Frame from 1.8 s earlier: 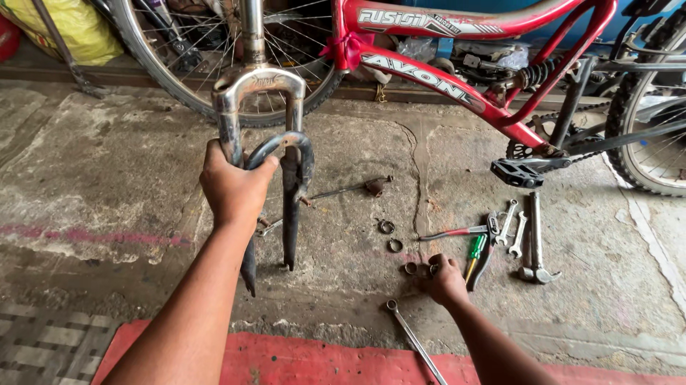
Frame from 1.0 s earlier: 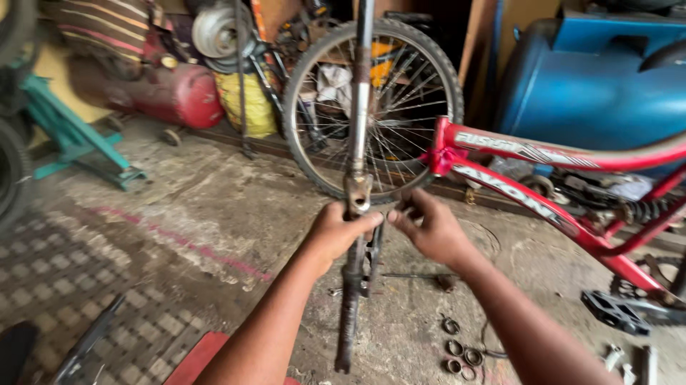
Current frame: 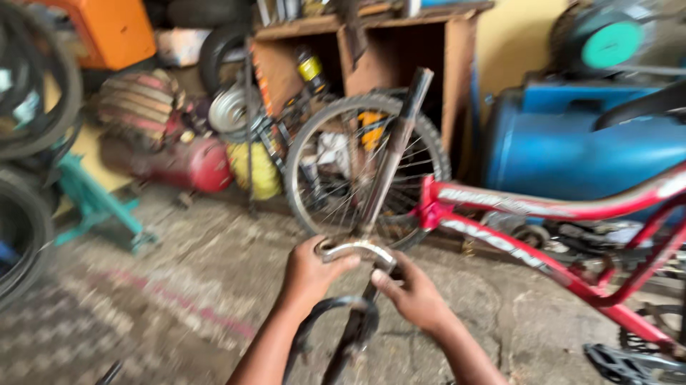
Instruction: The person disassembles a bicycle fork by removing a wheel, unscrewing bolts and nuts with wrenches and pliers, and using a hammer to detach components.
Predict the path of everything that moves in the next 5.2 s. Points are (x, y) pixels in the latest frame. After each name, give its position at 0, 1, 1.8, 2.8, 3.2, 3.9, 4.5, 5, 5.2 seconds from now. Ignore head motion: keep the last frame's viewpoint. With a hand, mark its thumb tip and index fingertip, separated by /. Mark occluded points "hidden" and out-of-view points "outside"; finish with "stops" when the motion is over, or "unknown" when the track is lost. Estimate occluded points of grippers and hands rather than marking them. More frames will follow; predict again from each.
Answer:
bicycle front fork: (356, 255) (329, 326) (333, 328) (338, 347) (347, 334) stops
left hand: (355, 260)/(346, 249) (318, 326)/(321, 302) (339, 314)/(331, 311) (349, 334)/(343, 338) (405, 334)/(399, 330) outside/(477, 382) (470, 345)/(454, 329) (419, 313)/(401, 305) (410, 312)/(394, 300)
right hand: (375, 276)/(383, 253) (464, 275)/(464, 271) (450, 321)/(451, 332) (487, 361)/(491, 356) (465, 379)/(465, 370) outside (477, 305)/(481, 295) (448, 286)/(448, 277) (444, 273)/(445, 262)

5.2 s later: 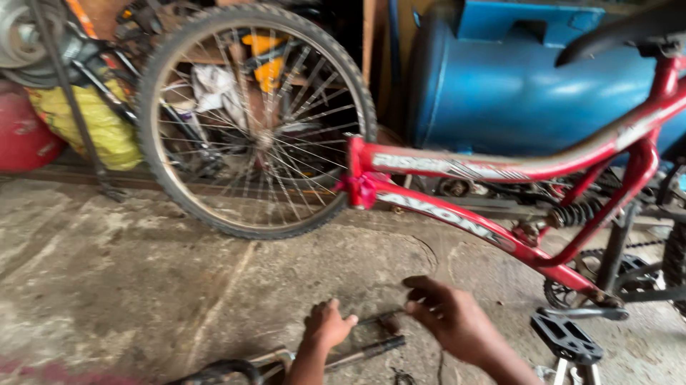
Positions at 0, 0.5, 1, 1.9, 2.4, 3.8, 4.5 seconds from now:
left hand: (355, 317)/(334, 300) (297, 305)/(285, 299) (252, 229)/(243, 208) (362, 63)/(376, 12) (365, 54)/(375, 22) (367, 60)/(371, 29) (309, 35)/(303, 43)
right hand: (409, 306)/(405, 282) (385, 249)/(390, 222) (418, 159)/(423, 143) (449, 123)/(449, 98) (403, 205)/(393, 182) (415, 179)/(420, 180) (363, 61)/(360, 12)

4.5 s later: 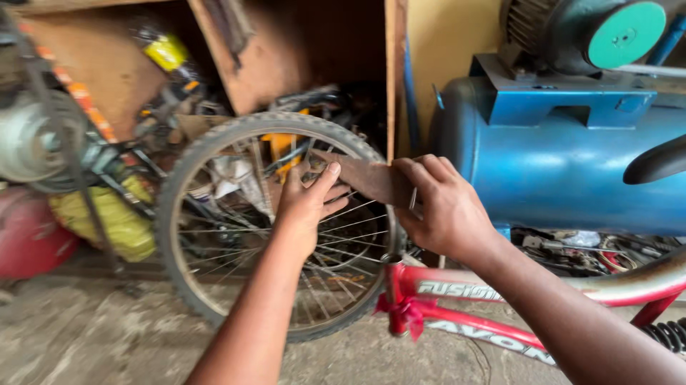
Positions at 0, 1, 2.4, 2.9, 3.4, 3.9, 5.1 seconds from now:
reddish-brown wooden wedge: (367, 179) outside outside stops

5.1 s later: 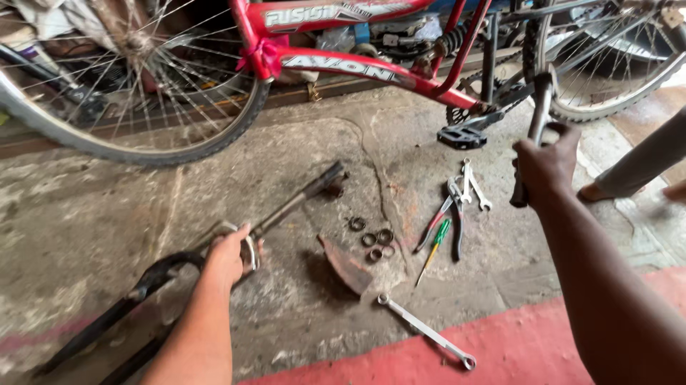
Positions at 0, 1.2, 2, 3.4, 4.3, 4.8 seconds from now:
bicycle front fork: (234, 248) (230, 304) (223, 292) (144, 290) (160, 297) (163, 309)
steel claw hammer: (535, 134) (390, 267) (352, 272) (352, 302) (352, 302) (328, 294)
reddish-brown wooden wedge: (347, 267) (347, 267) (347, 267) (323, 262) (281, 262) (274, 263)
left hand: (248, 222)/(249, 230) (249, 276)/(248, 284) (169, 260)/(190, 279) (88, 268)/(87, 275) (108, 285)/(109, 293) (115, 299)/(117, 308)
right hand: (521, 152)/(553, 133) (378, 271)/(389, 259) (343, 272)/(355, 267) (332, 276)/(331, 242) (299, 278)/(308, 258) (323, 298)/(322, 288)

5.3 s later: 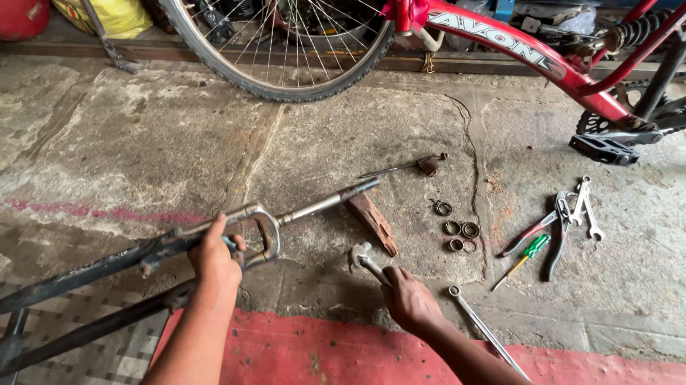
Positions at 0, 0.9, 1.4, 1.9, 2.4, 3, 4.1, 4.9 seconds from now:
bicycle front fork: (253, 233) (249, 252) (248, 244) (242, 244) (263, 241) (258, 276) (257, 270) (265, 275)
steel claw hammer: (388, 281) (377, 211) (369, 219) (372, 222) (414, 162) (396, 161) (394, 194) (396, 156)
left hand: (221, 215)/(219, 224) (214, 249)/(219, 253) (243, 263)/(222, 264) (179, 231)/(211, 254) (270, 269)/(263, 276) (269, 305)/(258, 314) (264, 302)/(241, 329) (272, 307)/(253, 322)
right hand: (391, 282)/(389, 274) (374, 216)/(374, 190) (377, 218)/(372, 201) (372, 233)/(376, 213) (410, 170)/(421, 171) (393, 174)/(402, 164) (392, 197)/(385, 177) (397, 171)/(394, 133)

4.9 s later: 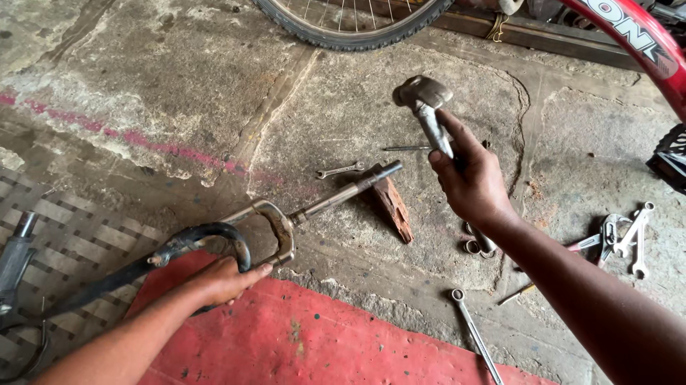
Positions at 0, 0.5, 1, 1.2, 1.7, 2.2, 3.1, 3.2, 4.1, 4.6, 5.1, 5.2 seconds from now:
bicycle front fork: (268, 233) (267, 235) (268, 238) (268, 237) (270, 235) (266, 238) (267, 234) (270, 237) (286, 212) (262, 180) (254, 181) (255, 180)
steel claw hammer: (439, 139) (417, 186) (420, 184) (448, 129) (421, 243) (433, 268) stops
threaded metal headset ring: (472, 247) (472, 247) (472, 247) (472, 247) (472, 247) (472, 242) (474, 115) (480, 120) (572, 63) outside hidden hidden
left hand: (268, 268)/(248, 277) (269, 272)/(247, 286) (271, 274)/(243, 293) (269, 275)/(244, 293) (268, 273)/(246, 288) (266, 273)/(247, 292) (259, 288)/(240, 302) (263, 289)/(243, 304) (280, 273)/(262, 290) (283, 257)/(266, 274) (279, 257)/(269, 264) (278, 254)/(268, 263)
right hand: (437, 157)/(445, 109) (411, 190)/(403, 166) (415, 194)/(408, 167) (436, 153)/(447, 109) (417, 241)/(426, 237) (467, 245)/(462, 232) (487, 120)/(471, 98) (489, 127)/(471, 103) (569, 87)/(553, 24) outside outside outside

